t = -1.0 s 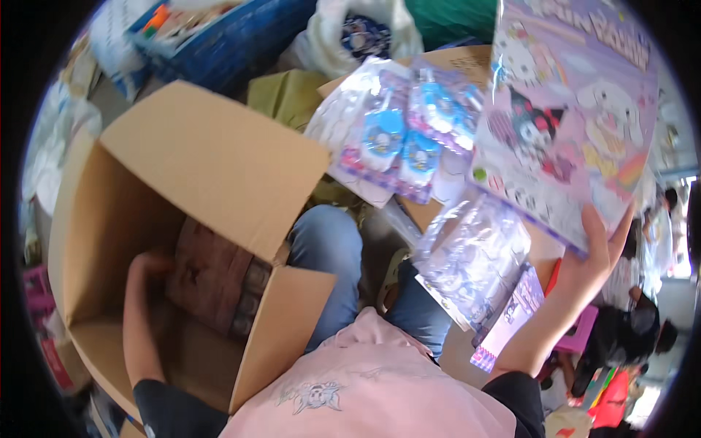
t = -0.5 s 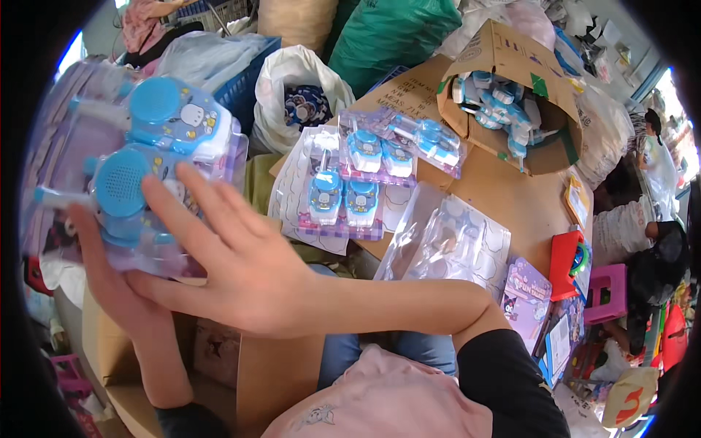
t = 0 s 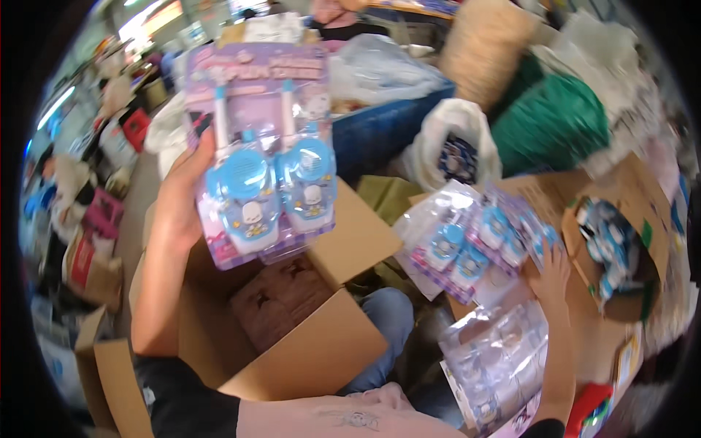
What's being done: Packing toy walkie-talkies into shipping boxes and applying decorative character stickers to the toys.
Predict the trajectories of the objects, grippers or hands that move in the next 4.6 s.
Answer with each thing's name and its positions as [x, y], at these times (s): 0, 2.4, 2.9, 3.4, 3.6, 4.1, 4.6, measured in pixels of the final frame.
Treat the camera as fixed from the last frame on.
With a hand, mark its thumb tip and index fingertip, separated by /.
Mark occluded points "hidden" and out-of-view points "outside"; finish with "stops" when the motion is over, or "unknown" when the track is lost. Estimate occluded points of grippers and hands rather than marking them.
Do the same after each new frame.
purple walkie-talkie blister pack: [263, 153] [262, 326] stops
purple walkie-talkie blister pack: [535, 232] [365, 132] [184, 244] [269, 265] [286, 271] [297, 285] [297, 285]
left hand: [200, 133]/[226, 131] [173, 137]/[239, 102] [136, 213]/[150, 215] [254, 244]/[261, 249] [266, 252]/[273, 256] [286, 329]/[281, 315] [299, 303]/[291, 276]
right hand: [537, 269]/[546, 237] [322, 188]/[302, 163] [383, 258]/[371, 227] [502, 296]/[495, 281] [507, 302]/[503, 287] [495, 288]/[491, 273] [486, 294]/[481, 281]

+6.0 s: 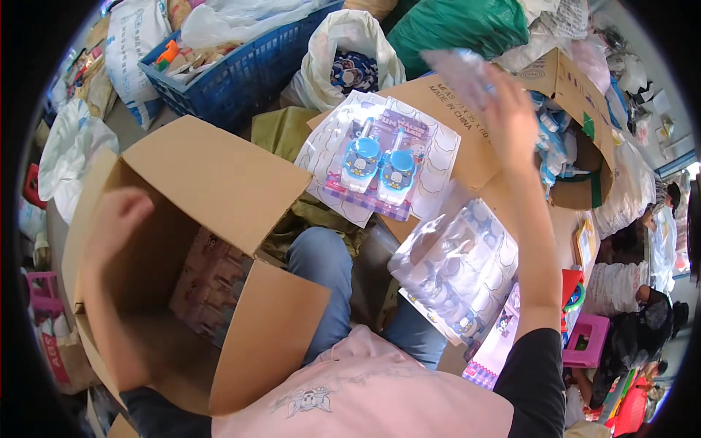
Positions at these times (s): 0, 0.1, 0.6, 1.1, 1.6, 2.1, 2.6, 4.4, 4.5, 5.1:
purple walkie-talkie blister pack: [466, 82] [468, 44] [70, 232] [152, 311] [205, 303] [193, 305] [162, 320] hidden hidden hidden
purple walkie-talkie blister pack: [380, 160] [380, 160] [380, 160] [380, 160] [409, 131] [428, 108] [372, 22] hidden hidden hidden
left hand: [145, 208]/[145, 204] [130, 161]/[122, 104] unknown
right hand: [490, 99]/[485, 70] [507, 75]/[496, 42] [354, 195]/[341, 136] [399, 190]/[365, 159] [435, 154]/[410, 137] [434, 166]/[406, 154] [420, 123]/[390, 113] [457, 289]/[461, 257] [455, 290]/[458, 260] [451, 305]/[447, 289]

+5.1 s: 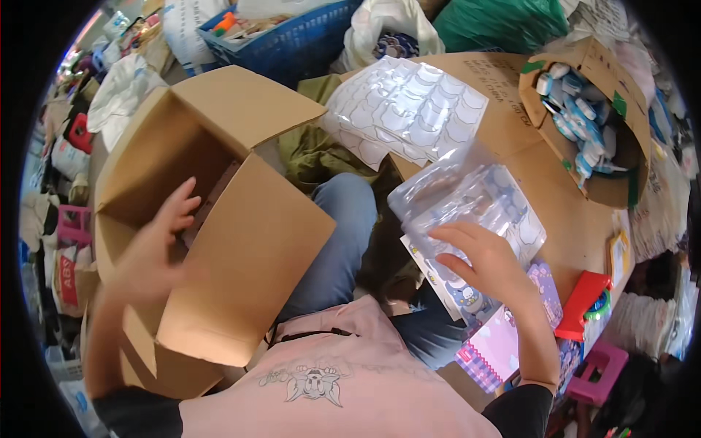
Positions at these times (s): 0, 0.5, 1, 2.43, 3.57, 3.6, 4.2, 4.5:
large open cardboard shipping box: [203, 219] [171, 201] [164, 179] [290, 105] stops
clear plastic blister tray: [449, 203] [442, 207] [459, 211] [456, 196] [456, 196] [456, 196] [458, 135] [506, 212]
blue and white toy walkie-talkie: hidden hidden hidden [549, 84] [524, 125] stops
blue and white toy walkie-talkie: hidden hidden hidden [588, 151] [566, 192] stops
left hand: [196, 262]/[188, 189] [133, 240]/[114, 225] [139, 236]/[125, 221] [548, 108]/[546, 77] [489, 119]/[468, 111] [465, 122]/[446, 114] [432, 96]/[429, 93] [459, 152]/[448, 156]
right hand: [445, 256]/[439, 235] [449, 270]/[441, 248] [431, 262]/[418, 238] [568, 160]/[590, 136] [550, 225]/[574, 193] [541, 240]/[568, 207] [512, 279]/[547, 268] [541, 255]/[568, 243]

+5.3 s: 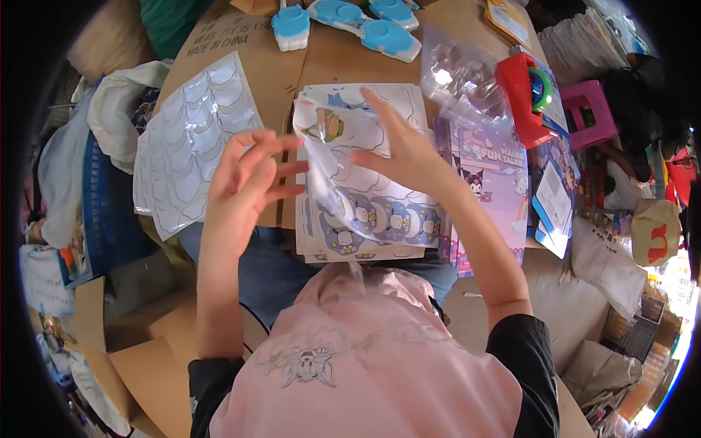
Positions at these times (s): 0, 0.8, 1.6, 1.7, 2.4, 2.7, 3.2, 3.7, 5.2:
sticker sheet with one blue row and a green sticker: [367, 181] [363, 187] [568, 153] [566, 150] [575, 156] [575, 154] [552, 101] [554, 131] [565, 145]
sticker sheet with two blue columns: [367, 104] [367, 104] [367, 104] [366, 175] [334, 102] [340, 139] [353, 187] stops
empty white sticker backing sheet: hidden hidden hidden hidden [339, 105] [366, 170] [527, 220] [523, 241] [519, 245]
left hand: [269, 165]/[274, 134] [279, 179]/[289, 162] [326, 255]/[350, 209] [323, 247]/[346, 208] [284, 152]/[276, 139] [311, 194]/[307, 183] [311, 238]/[319, 231] [319, 262]/[342, 253] [311, 233]/[316, 203]
right hand: [355, 158]/[370, 92] [375, 157]/[379, 124] [577, 186]/[577, 175] [578, 183]/[577, 172] [575, 180]/[571, 166] [575, 178]/[568, 163] [546, 138]/[542, 120] [548, 165]/[537, 166] [552, 172]/[535, 153]

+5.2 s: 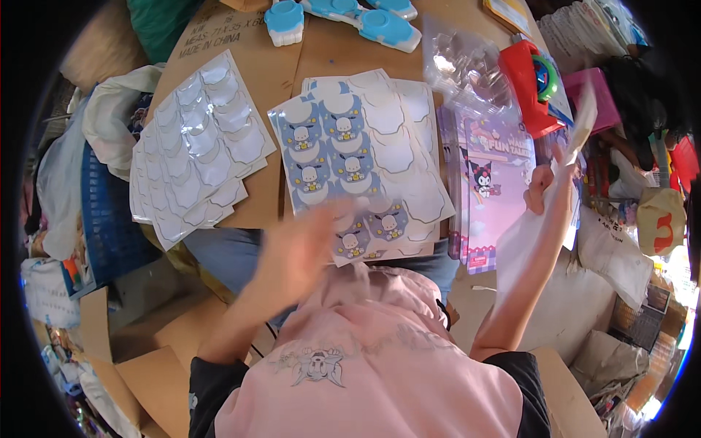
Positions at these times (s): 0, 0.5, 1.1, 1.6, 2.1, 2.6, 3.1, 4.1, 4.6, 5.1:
sticker sheet with one blue row and a green sticker: [575, 137] [391, 326] [348, 241] [396, 116] [384, 162] [367, 157] [344, 184] [382, 206] [356, 214] [345, 221]
empty white sticker backing sheet: [531, 241] [166, 99] [150, 110] [204, 95] [204, 136] stops
blue character sticker: hidden [371, 387] [281, 292] [332, 81] [316, 164] [316, 191] [295, 210] [321, 214] [292, 224] [258, 235]
left hand: [317, 236]/[321, 205] [115, 195]/[113, 170] [115, 209]/[111, 186] [166, 200]/[153, 171] [251, 184]/[315, 145] [288, 178]/[294, 172] [273, 199]/[270, 200] [293, 188]/[284, 192] [275, 222]/[280, 204] [227, 226]/[234, 213]
right hand: [564, 165]/[545, 145] [375, 243]/[379, 239] [322, 165]/[343, 157] [482, 65]/[477, 73] [463, 88]/[463, 98] [317, 215]/[318, 150] [310, 227]/[307, 182] [454, 205]/[495, 140] [342, 217]/[333, 180] [466, 106]/[478, 73]

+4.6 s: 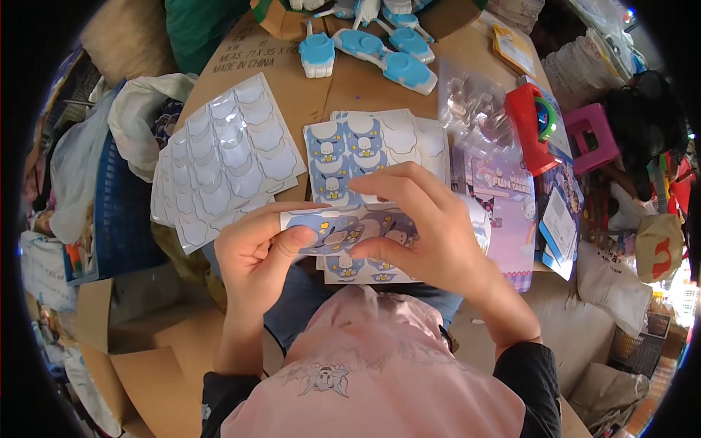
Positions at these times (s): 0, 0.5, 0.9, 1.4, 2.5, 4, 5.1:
clear plastic blister tray: [479, 109] [479, 109] [471, 71] [203, 58] [233, 62] stops
sticker sheet with one blue row and a green sticker: [378, 230] [368, 235] [347, 313] [368, 296] [401, 214] [397, 224] [387, 217]
blue character sticker: [323, 233] [292, 240] [303, 265] [318, 297] [365, 209] [362, 226] [408, 291]
left hand: [309, 230]/[313, 216] [267, 227]/[271, 219] [193, 335]/[197, 331] [303, 289]/[308, 278] [345, 212]/[346, 202] [340, 212]/[358, 206] [320, 208]/[329, 199]
right hand: [365, 232]/[362, 199] [473, 145]/[484, 115] [483, 136]/[485, 130] [224, 99]/[218, 97] [444, 209]/[433, 163] [383, 222]/[381, 199] [391, 280]/[375, 275]

